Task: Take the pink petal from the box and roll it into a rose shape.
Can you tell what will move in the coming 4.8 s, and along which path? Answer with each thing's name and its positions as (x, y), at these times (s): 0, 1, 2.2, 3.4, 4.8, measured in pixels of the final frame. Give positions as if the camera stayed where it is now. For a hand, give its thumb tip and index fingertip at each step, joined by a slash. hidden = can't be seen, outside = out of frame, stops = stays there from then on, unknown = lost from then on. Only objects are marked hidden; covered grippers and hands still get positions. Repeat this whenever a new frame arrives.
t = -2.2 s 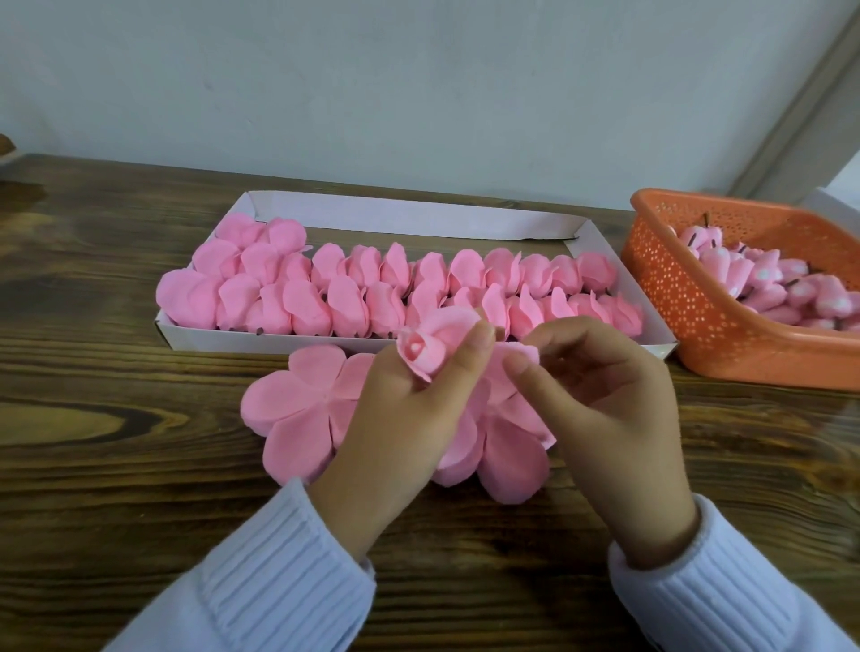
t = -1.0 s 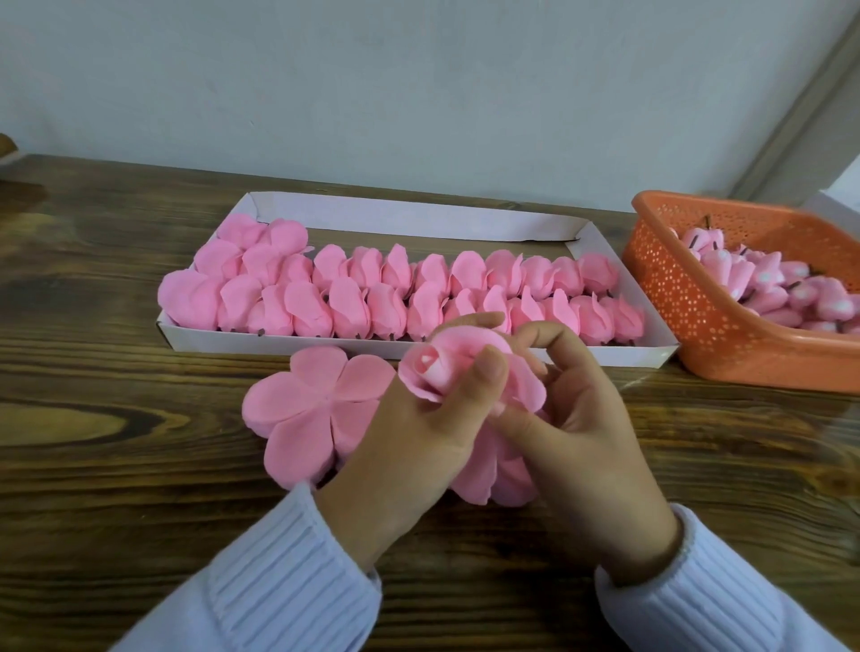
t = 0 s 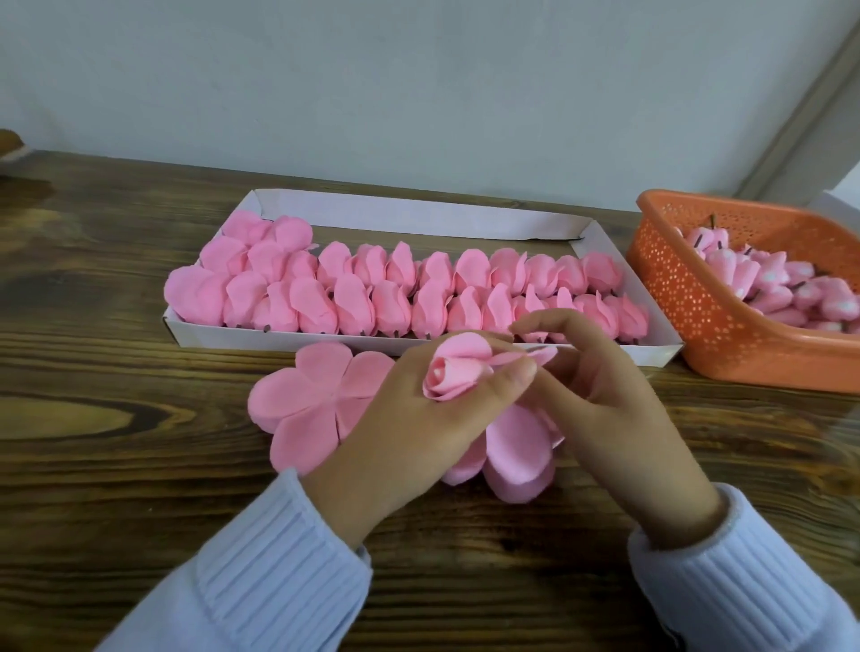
pink foam rose bud: (460, 367) (451, 363) (457, 373) (447, 369) (448, 350)
left hand: (543, 356)/(564, 345) (522, 349)/(562, 361) (549, 369)/(538, 291) (561, 360)/(561, 377) (532, 345)/(536, 334)
right hand: (502, 358)/(504, 336) (540, 356)/(538, 296) (524, 368)/(504, 331) (534, 371)/(520, 360) (519, 365)/(497, 359)

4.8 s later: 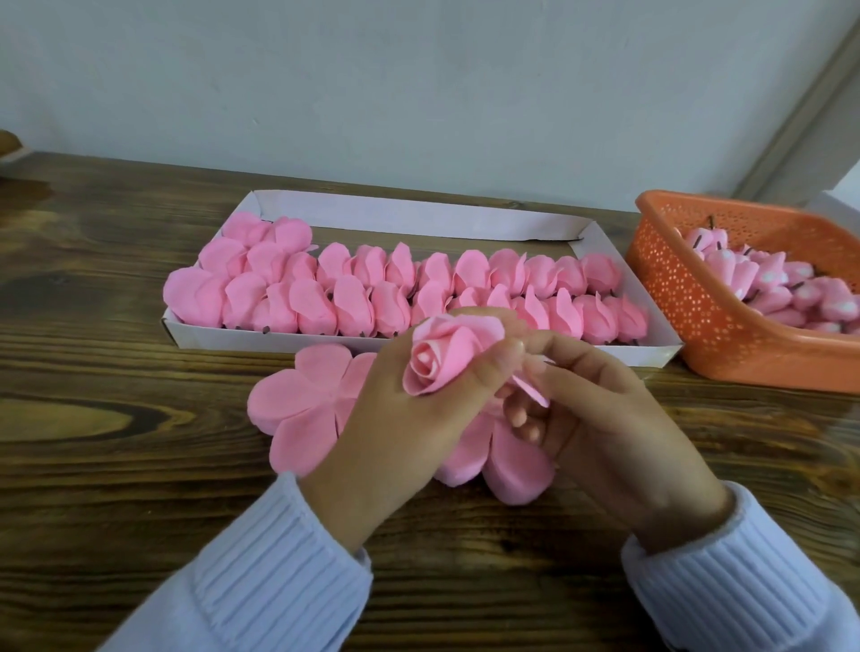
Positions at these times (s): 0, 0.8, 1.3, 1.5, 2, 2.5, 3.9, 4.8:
pink foam rose bud: (447, 352) (430, 339) (445, 350) (462, 363) (503, 402) (459, 361) (472, 369) (434, 357)
left hand: (531, 347)/(536, 336) (479, 316)/(513, 337) (515, 336)/(511, 361) (536, 364)/(559, 377) (567, 460)/(575, 396) (533, 364)/(539, 373) (576, 414)/(556, 372) (527, 361)/(521, 354)
right hand: (519, 367)/(497, 361) (559, 348)/(521, 362) (520, 364)/(552, 325) (532, 361)/(583, 322) (552, 357)/(598, 326) (496, 365)/(475, 393) (503, 372)/(442, 384) (478, 404)/(437, 356)

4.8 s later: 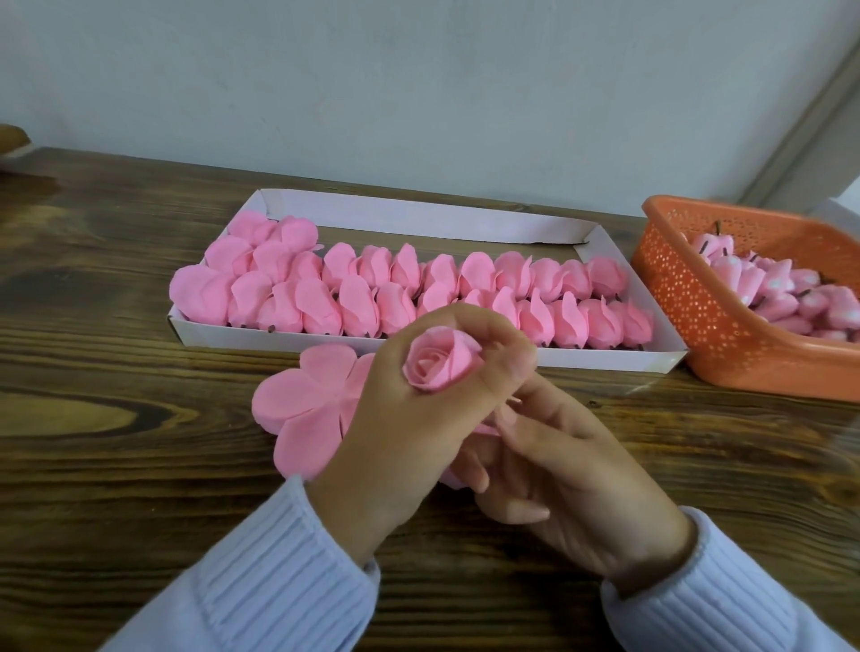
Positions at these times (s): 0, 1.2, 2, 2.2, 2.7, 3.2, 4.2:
pink foam rose bud: (442, 359) (454, 379) (470, 396) (474, 407) (432, 364) (430, 372) (466, 389)
left hand: (537, 365)/(530, 358) (550, 366)/(549, 409) (571, 396)/(554, 432) (567, 390)/(550, 444) (523, 346)/(526, 359) (501, 306)/(503, 405) (553, 380)/(589, 397)
right hand: (487, 408)/(444, 358) (492, 396)/(453, 396) (488, 404)/(445, 402) (481, 402)/(466, 440) (489, 399)/(503, 435) (471, 411)/(482, 440) (486, 376)/(452, 415)

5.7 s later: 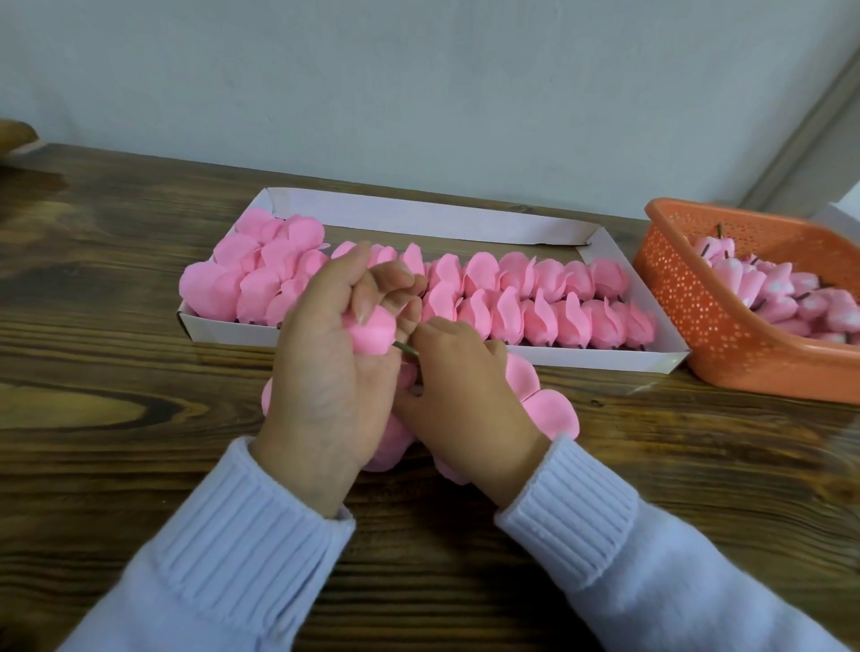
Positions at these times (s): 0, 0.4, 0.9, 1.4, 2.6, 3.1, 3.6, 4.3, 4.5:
pink foam rose bud: (368, 329) (364, 326) (385, 320) (438, 346) (442, 324) (442, 333) (462, 353) (455, 351) (433, 331)
pink five-lobed petal sheet: (392, 428) (394, 409) (470, 354) (480, 371) (483, 386) (484, 386) (499, 431) (501, 425) (494, 393)
left hand: (369, 252)/(353, 326) (355, 240)/(353, 324) (352, 234)/(432, 308) (429, 283)/(496, 321) (462, 284)/(427, 195) (460, 295)/(421, 225) (558, 398)/(553, 337) (526, 344)/(550, 327) (495, 311)/(526, 289)
right hand: (393, 374)/(401, 363) (409, 349)/(428, 367) (496, 331)/(489, 317) (495, 338)/(495, 345) (453, 365)/(475, 312) (438, 378)/(443, 324) (475, 380)/(453, 311) (478, 384)/(486, 267) (487, 333)/(489, 282)

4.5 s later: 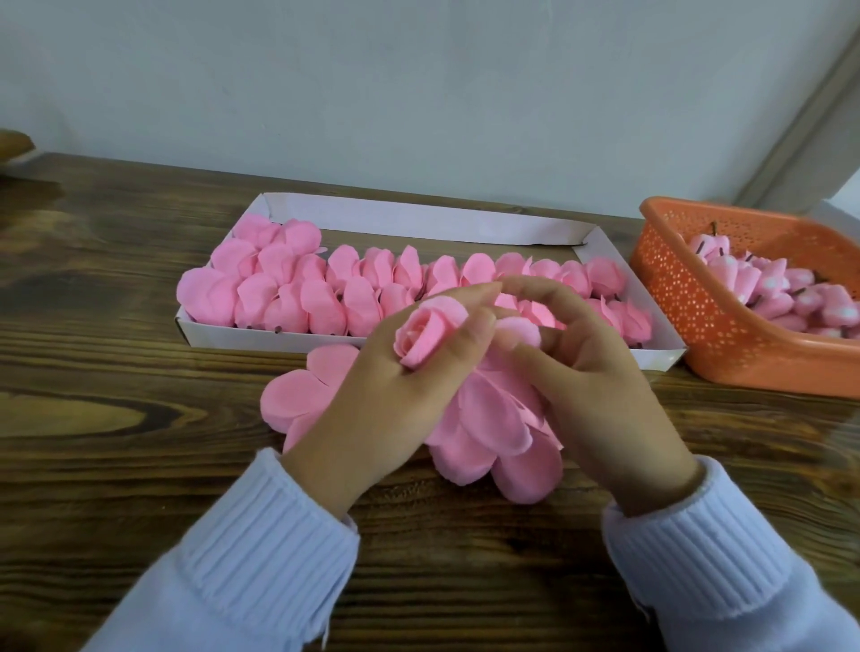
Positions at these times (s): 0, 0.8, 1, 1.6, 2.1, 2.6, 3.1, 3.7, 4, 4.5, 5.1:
pink foam rose bud: (430, 332) (457, 356) (443, 343) (432, 336) (457, 366) (434, 345) (449, 368) (436, 347) (463, 373) (418, 337) (425, 342)
pink five-lobed petal sheet: (492, 393) (503, 393) (499, 375) (478, 371) (488, 386) (488, 380) (512, 395) (502, 361) (507, 343) (484, 372) (492, 371)
left hand: (491, 311)/(522, 288) (553, 374)/(548, 366) (507, 326)/(520, 372) (512, 321)/(525, 344) (581, 429)/(607, 351) (515, 325)/(546, 292) (545, 345)/(584, 290) (523, 325)/(558, 328) (547, 371)/(561, 373) (505, 327)/(499, 340) (526, 335)/(530, 342)
right hand: (485, 333)/(485, 282) (505, 324)/(540, 305) (536, 306)/(553, 285) (460, 377)/(467, 323) (467, 373)/(440, 337) (511, 324)/(469, 320) (505, 325)/(447, 360) (497, 335)/(516, 315) (501, 330)/(527, 310) (521, 341)/(520, 312) (469, 366)/(460, 323)

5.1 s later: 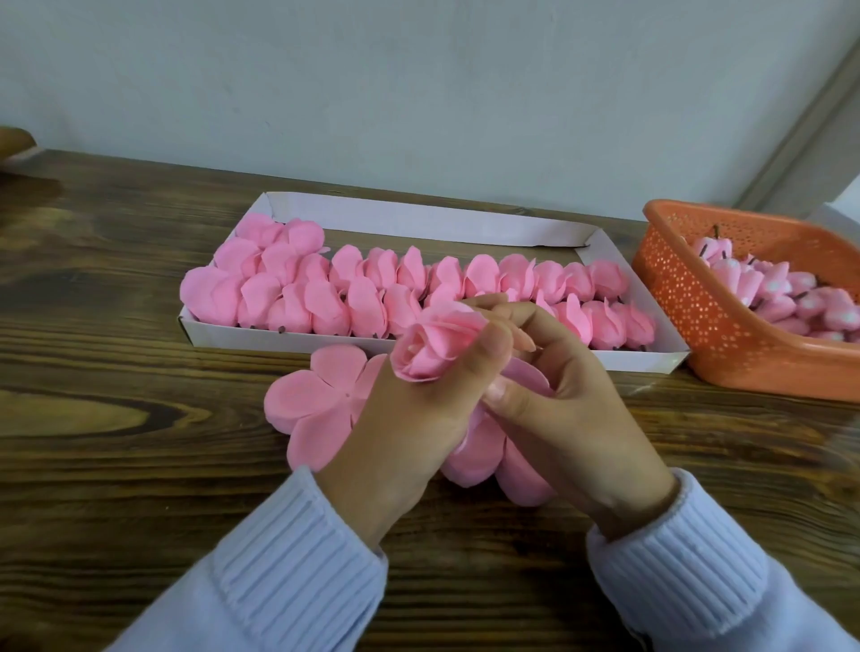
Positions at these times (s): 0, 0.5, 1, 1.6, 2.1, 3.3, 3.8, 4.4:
pink foam rose bud: (433, 344) (471, 372) (443, 341) (431, 331) (467, 359) (437, 349) (487, 352) (452, 344)
pink five-lobed petal sheet: (500, 374) (502, 372) (504, 351) (502, 356) (515, 343) (478, 337) (511, 359) (476, 348)
left hand: (538, 338)/(538, 345) (563, 412)/(585, 374) (543, 346)/(527, 290) (512, 319)/(518, 293) (552, 362)/(580, 351) (535, 329)/(548, 331) (564, 405)/(567, 329) (530, 348)/(534, 301)
right hand: (478, 368)/(466, 325) (506, 380)/(439, 349) (510, 344)/(501, 332) (510, 329)/(525, 326) (520, 325)/(531, 327) (489, 367)/(459, 332) (513, 358)/(445, 333) (504, 348)/(479, 356)

